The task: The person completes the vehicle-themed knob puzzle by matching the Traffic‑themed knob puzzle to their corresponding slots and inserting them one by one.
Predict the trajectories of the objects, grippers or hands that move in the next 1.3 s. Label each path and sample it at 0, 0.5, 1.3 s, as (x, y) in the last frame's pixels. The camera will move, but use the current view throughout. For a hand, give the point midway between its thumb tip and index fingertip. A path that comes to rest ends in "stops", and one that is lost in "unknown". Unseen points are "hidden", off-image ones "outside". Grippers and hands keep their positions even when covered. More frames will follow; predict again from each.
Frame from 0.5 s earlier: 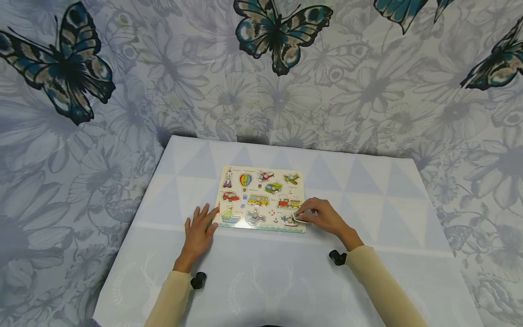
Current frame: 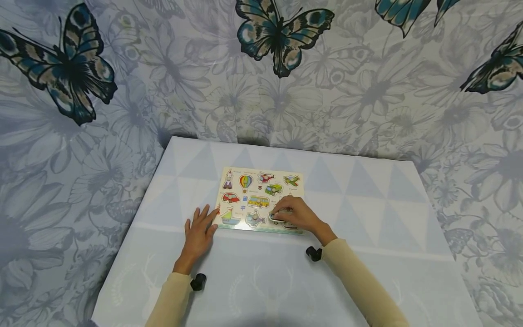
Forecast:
vehicle knob puzzle piece: (275, 217) (255, 217) (231, 218)
right hand: (272, 218) (251, 218) (226, 219)

